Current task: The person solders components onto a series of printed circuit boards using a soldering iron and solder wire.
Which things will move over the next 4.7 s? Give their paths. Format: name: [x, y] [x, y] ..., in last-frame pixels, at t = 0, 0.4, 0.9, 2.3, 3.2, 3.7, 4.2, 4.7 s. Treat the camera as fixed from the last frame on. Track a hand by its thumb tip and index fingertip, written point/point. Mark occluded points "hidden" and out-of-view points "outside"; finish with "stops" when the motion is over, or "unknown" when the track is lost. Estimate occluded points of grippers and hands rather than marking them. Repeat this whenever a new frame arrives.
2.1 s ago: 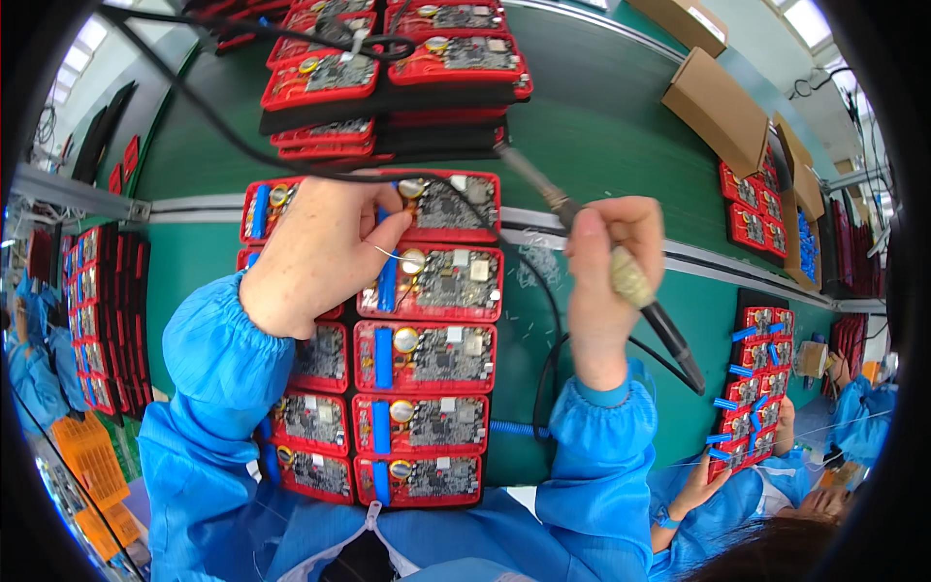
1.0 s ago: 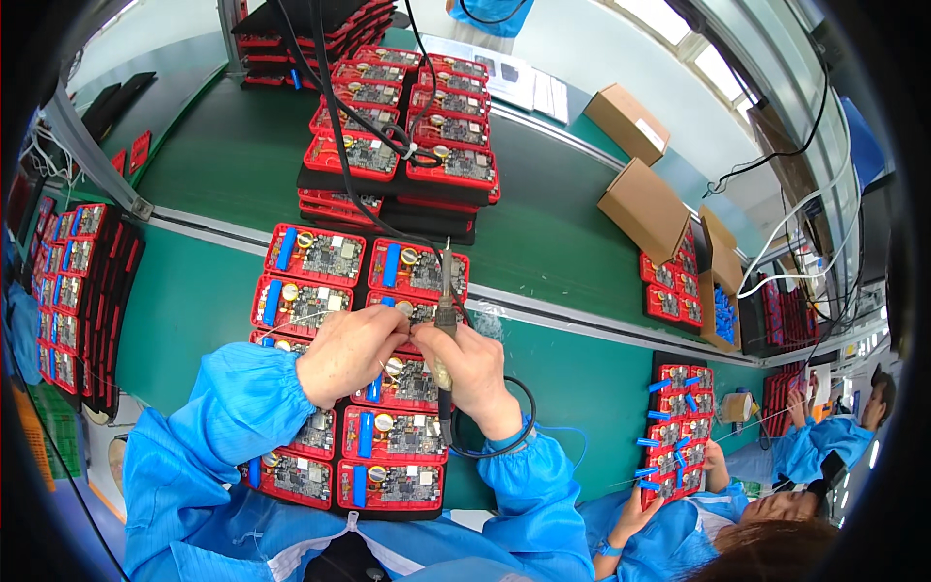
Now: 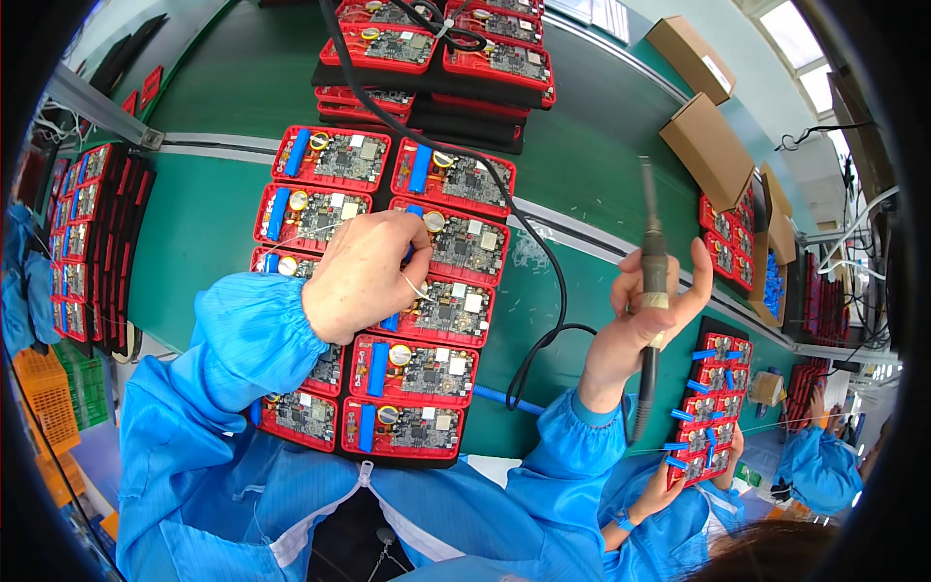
soldering iron: [653, 291] [553, 336] [518, 322] [506, 329] [622, 344] [526, 389] [502, 384] [514, 387]
solder wire: [327, 228] [331, 230] [319, 241] [376, 354] [295, 303] [297, 317] [293, 306] [296, 303]
left hand: [423, 252]/[419, 247] [417, 252]/[412, 247] [417, 250]/[411, 246] [403, 330]/[404, 315] [406, 320]/[404, 314] stops
right hand: [677, 324]/[687, 239] [519, 311]/[548, 302] [482, 299]/[506, 291] [462, 338]/[467, 321] [580, 342]/[614, 299] [493, 378]/[524, 357] [467, 368]/[493, 355] [478, 369]/[503, 357]

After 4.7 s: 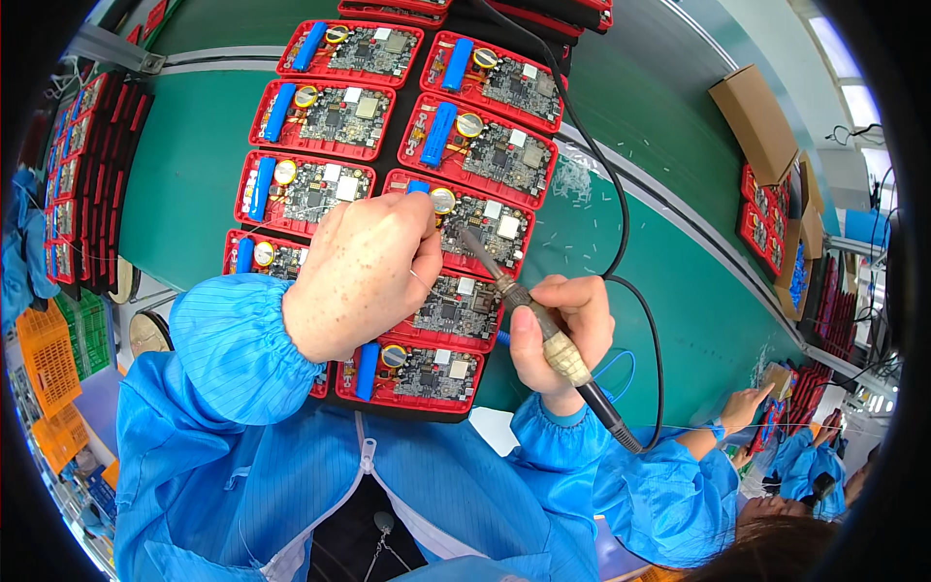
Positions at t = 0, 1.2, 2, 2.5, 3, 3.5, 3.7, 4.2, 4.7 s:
soldering iron: [547, 335] [485, 328] [658, 390] [519, 405] [508, 393] [534, 406] [534, 411] [460, 373] [458, 380]
solder wire: [291, 218] [374, 349] [378, 348] [287, 291] [291, 284] [289, 285] [279, 300] [367, 430] [361, 418]
left hand: [426, 238]/[415, 235] [409, 322]/[408, 312] [405, 315]/[397, 312] [398, 316]/[389, 311] [399, 312]/[389, 313] [399, 310]/[390, 310] [384, 332]/[379, 324] [385, 391]/[379, 380] [389, 385]/[385, 383]
right hand: [506, 308]/[537, 297] [447, 340]/[440, 328] [661, 485]/[695, 341] [483, 385]/[511, 371] [475, 374]/[501, 361] [499, 388]/[532, 371] [486, 416]/[531, 375] [434, 399]/[421, 384] [424, 402]/[414, 394]

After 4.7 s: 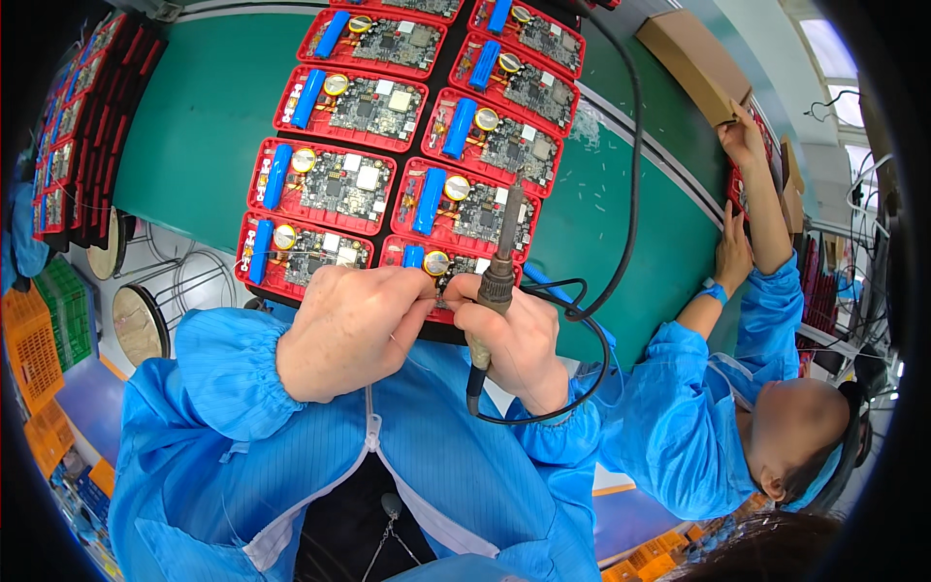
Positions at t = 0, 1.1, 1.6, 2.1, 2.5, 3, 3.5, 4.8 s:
soldering iron: [495, 295] [623, 306] [550, 366] [541, 367] [551, 366] [534, 365] [561, 365] hidden
solder wire: [393, 342] [326, 266] [437, 350] [322, 264] [335, 268] [331, 271] [329, 267] [121, 170]
left hand: [424, 305]/[421, 301] [421, 303]/[417, 300] [427, 303]/[422, 300] [419, 302]/[415, 298] [417, 295]/[414, 295] [419, 294]/[417, 297] [421, 293]/[416, 297] [129, 154]/[129, 166]
right hand: [457, 324]/[452, 310] [644, 379]/[649, 262] [522, 359]/[540, 336] [510, 356]/[523, 333] [521, 362]/[539, 336] [503, 359]/[519, 334] [537, 363]/[553, 338] unknown

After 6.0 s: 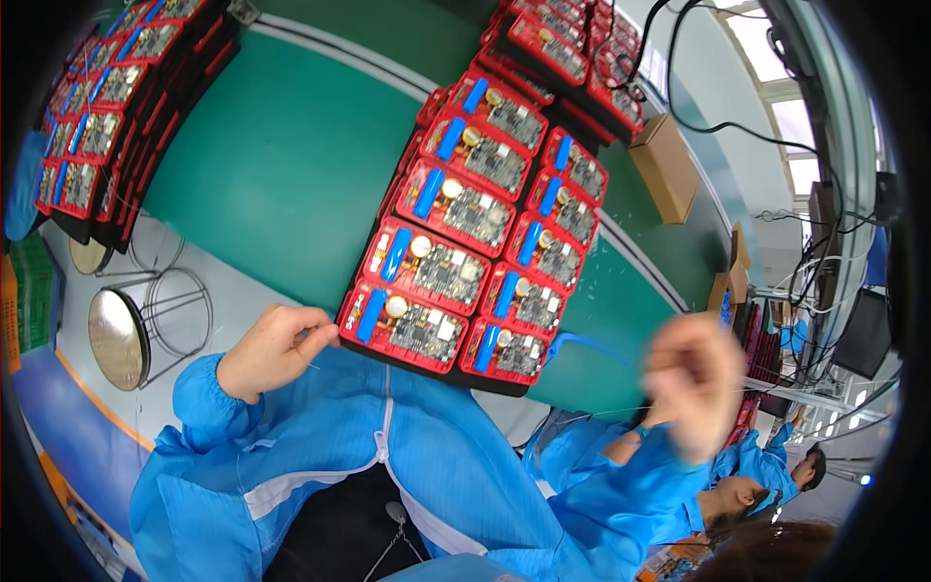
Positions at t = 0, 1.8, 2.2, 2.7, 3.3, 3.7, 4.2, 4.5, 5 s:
black tray of red-cased circuit boards: [99, 102] [99, 102] [99, 102] [99, 102] [107, 83] [102, 88] [101, 89] [94, 86] [191, 208]
left hand: [333, 333]/[328, 339] [122, 192]/[137, 152] unknown
right hand: [642, 388]/[662, 343] [327, 432]/[288, 392] [227, 407]/[196, 376] [116, 158]/[138, 117] [216, 15]/[214, 13] outside/[203, 5] outside outside [547, 163]/[549, 91]

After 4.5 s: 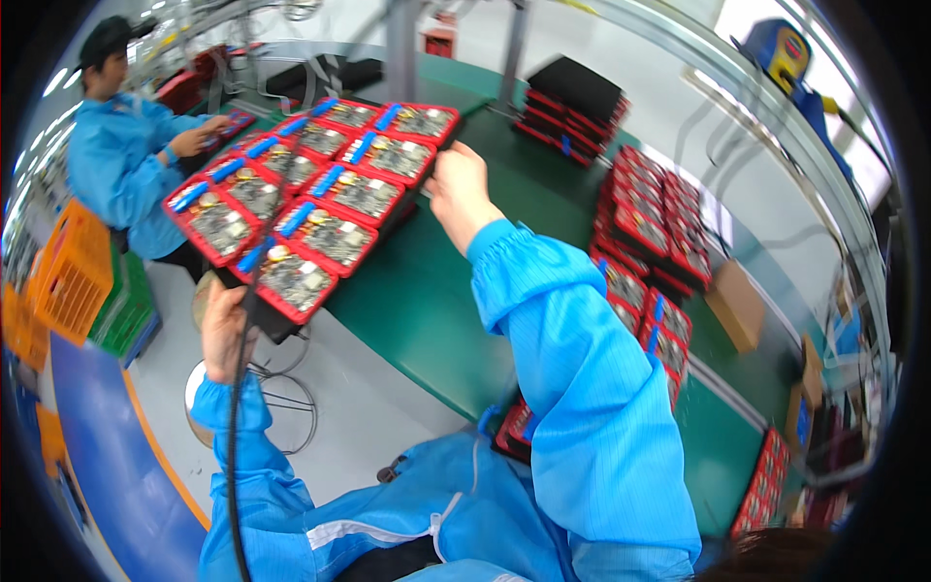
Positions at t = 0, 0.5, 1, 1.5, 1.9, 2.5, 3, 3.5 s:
black tray of red-cased circuit boards: [308, 189] [458, 312] [561, 363] [574, 369] [586, 379] [605, 395] stops
left hand: [233, 289]/[230, 264] [314, 415]/[318, 355] [476, 457]/[481, 400] [470, 449]/[471, 396] [471, 428]/[493, 446] [569, 523]/[588, 523] [439, 411]/[454, 379] [479, 390]/[495, 368]
right hand: [434, 153]/[429, 129] [649, 300]/[646, 262] [681, 373]/[680, 350] [640, 477]/[677, 414] outside/[288, 579] [687, 522]/[683, 493] [673, 513]/[664, 467] [695, 466]/[675, 423]

